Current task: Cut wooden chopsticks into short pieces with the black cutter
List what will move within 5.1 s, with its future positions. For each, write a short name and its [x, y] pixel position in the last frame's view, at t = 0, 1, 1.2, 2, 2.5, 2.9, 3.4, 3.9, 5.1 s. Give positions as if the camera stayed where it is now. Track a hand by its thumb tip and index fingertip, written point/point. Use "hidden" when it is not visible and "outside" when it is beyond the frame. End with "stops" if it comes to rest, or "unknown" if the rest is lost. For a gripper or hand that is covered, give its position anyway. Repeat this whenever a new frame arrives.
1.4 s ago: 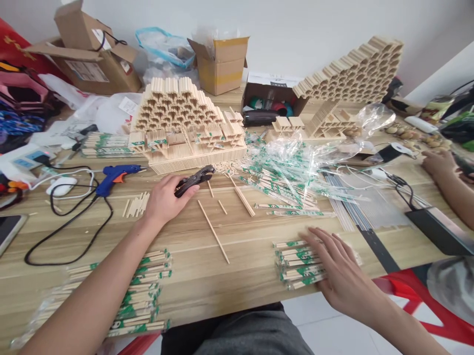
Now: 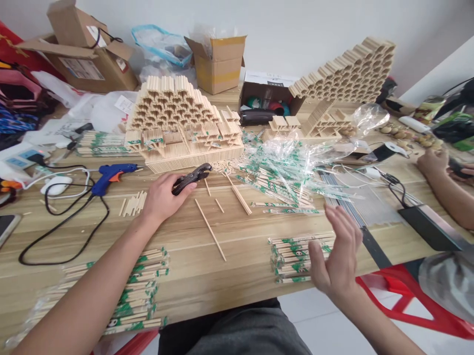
black cutter: [192, 177] [193, 180] [193, 180] [193, 181] [194, 181] [195, 181] [197, 184] [198, 185] [191, 176]
left hand: [194, 185]/[188, 180] [194, 187]/[188, 180] [194, 187]/[189, 180] [195, 187]/[190, 181] [195, 188]/[189, 180] [196, 188]/[190, 181] [199, 191]/[191, 182] [199, 191]/[192, 182] [190, 183]/[181, 196]
right hand: [313, 239]/[332, 209] [241, 166]/[236, 165] [240, 163]/[235, 163] [233, 179]/[235, 182] [230, 159]/[242, 172] [250, 182]/[249, 177] [250, 186]/[246, 186] [259, 176]/[254, 175] [243, 186]/[241, 186]

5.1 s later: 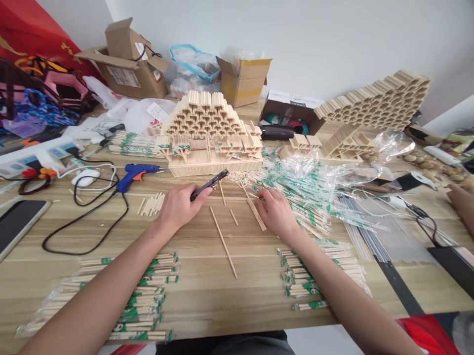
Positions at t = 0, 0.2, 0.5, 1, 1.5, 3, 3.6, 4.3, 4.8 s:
black cutter: [210, 183] [208, 181] [198, 175] [195, 172] [195, 173] [185, 168] stops
bare wooden chopstick: [222, 193] [222, 193] [222, 193] [217, 190] [218, 192] [218, 184] [220, 190] stops
bare wooden chopstick: [245, 192] [245, 192] hidden hidden hidden [246, 194] [242, 185] [227, 189] [223, 194]
left hand: [209, 190]/[197, 201] [208, 186]/[198, 202] [193, 176]/[200, 197] [197, 180]/[198, 194] [204, 185]/[205, 190] [198, 182]/[195, 187] stops
right hand: [258, 199]/[256, 198] [254, 196]/[253, 193] [229, 198]/[233, 202] [236, 200]/[232, 200] [238, 202]/[236, 205] [248, 204]/[252, 203] [245, 200]/[246, 202] [237, 206]/[238, 204] [235, 208]/[235, 207]

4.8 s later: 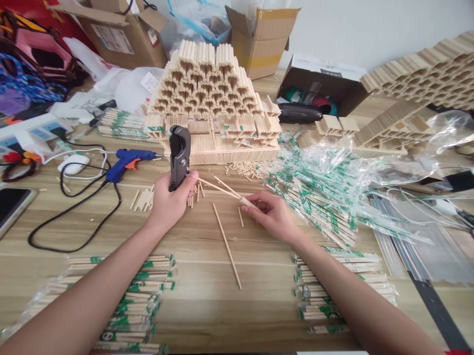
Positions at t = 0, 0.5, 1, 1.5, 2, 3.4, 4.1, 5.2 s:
black cutter: [179, 158] [191, 166] [202, 174] [210, 181] [208, 180] [232, 198] stops
bare wooden chopstick: [220, 189] [220, 189] [225, 194] [229, 195] [228, 197] [238, 179] stops
bare wooden chopstick: [229, 188] [229, 188] [228, 194] [232, 195] [231, 197] [240, 179] stops
right hand: [242, 208]/[243, 205] [242, 208]/[243, 206] [240, 210]/[239, 207] [245, 209]/[242, 209] [242, 212]/[241, 211] [252, 201]/[253, 209] stops

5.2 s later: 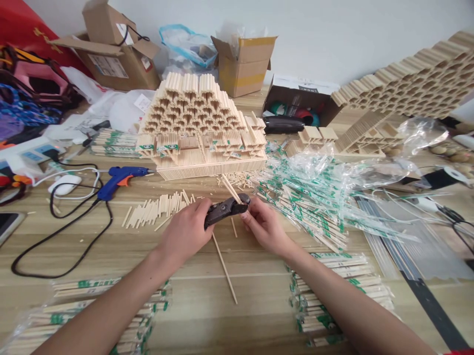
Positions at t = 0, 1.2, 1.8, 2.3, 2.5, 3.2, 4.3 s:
black cutter: [226, 209] [225, 210] [202, 191] [217, 203] [223, 209] stops
bare wooden chopstick: [230, 190] [229, 191] [206, 180] [225, 183] [232, 189] [233, 193] [231, 193]
left hand: [206, 219]/[211, 213] [202, 219]/[211, 211] [199, 197]/[197, 188] [218, 210]/[204, 209] [222, 214]/[207, 216] [224, 216]/[208, 219] [225, 215]/[207, 223]
right hand: [241, 213]/[246, 218] [241, 214]/[244, 220] [246, 207]/[242, 207] [247, 207]/[243, 198] [242, 212]/[240, 214] stops

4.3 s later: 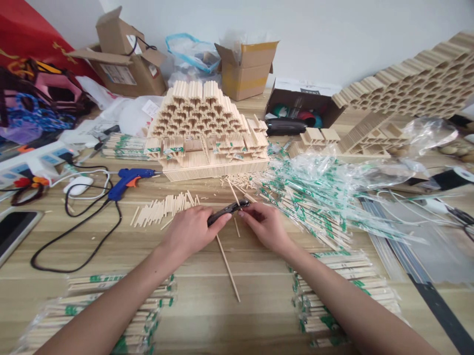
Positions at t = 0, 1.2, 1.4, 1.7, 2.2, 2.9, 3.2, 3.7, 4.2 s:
black cutter: [226, 211] [226, 210] [224, 208] [219, 202] [211, 188] [217, 200] [217, 198] [232, 215] [233, 226]
bare wooden chopstick: [234, 193] [216, 190] stops
short wooden chopstick piece: hidden [241, 208] [241, 208] [243, 205] [240, 205] [232, 205] [232, 205] hidden hidden
left hand: [228, 215]/[210, 223] [226, 214]/[209, 222] [224, 211]/[208, 221] [218, 206]/[205, 221] [202, 193]/[203, 216] [217, 206]/[206, 220] [209, 206]/[206, 204] [212, 219]/[221, 207] [211, 225]/[224, 212]
right hand: [240, 212]/[240, 216] [239, 212]/[238, 215] [241, 212]/[239, 214] [244, 209]/[240, 205] [243, 214]/[239, 208] [242, 214]/[237, 210] [243, 214]/[238, 210] [253, 217]/[241, 206] [248, 210]/[243, 206]

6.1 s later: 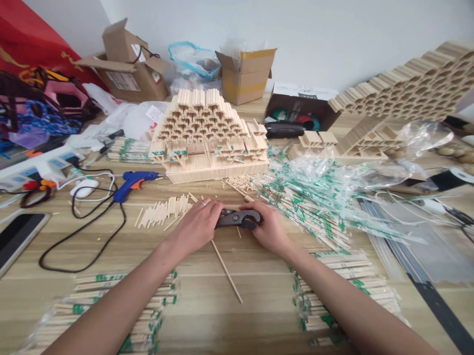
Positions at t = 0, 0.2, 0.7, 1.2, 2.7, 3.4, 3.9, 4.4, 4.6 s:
black cutter: [237, 219] [239, 219] [235, 216] [221, 196] [227, 201] [225, 200] [223, 199] [224, 199] [227, 201]
short wooden chopstick piece: hidden hidden hidden [243, 199] [239, 214] stops
left hand: [208, 217]/[225, 212] [213, 215]/[228, 212] [211, 215]/[224, 203] [203, 207]/[209, 191] [208, 209]/[213, 195] [203, 208]/[210, 194] [200, 205]/[206, 192] [205, 207]/[210, 192] [207, 208]/[213, 194]
right hand: [248, 220]/[239, 211] [246, 221]/[238, 211] [242, 212]/[247, 214] [244, 210]/[241, 203] [240, 218]/[237, 218] stops

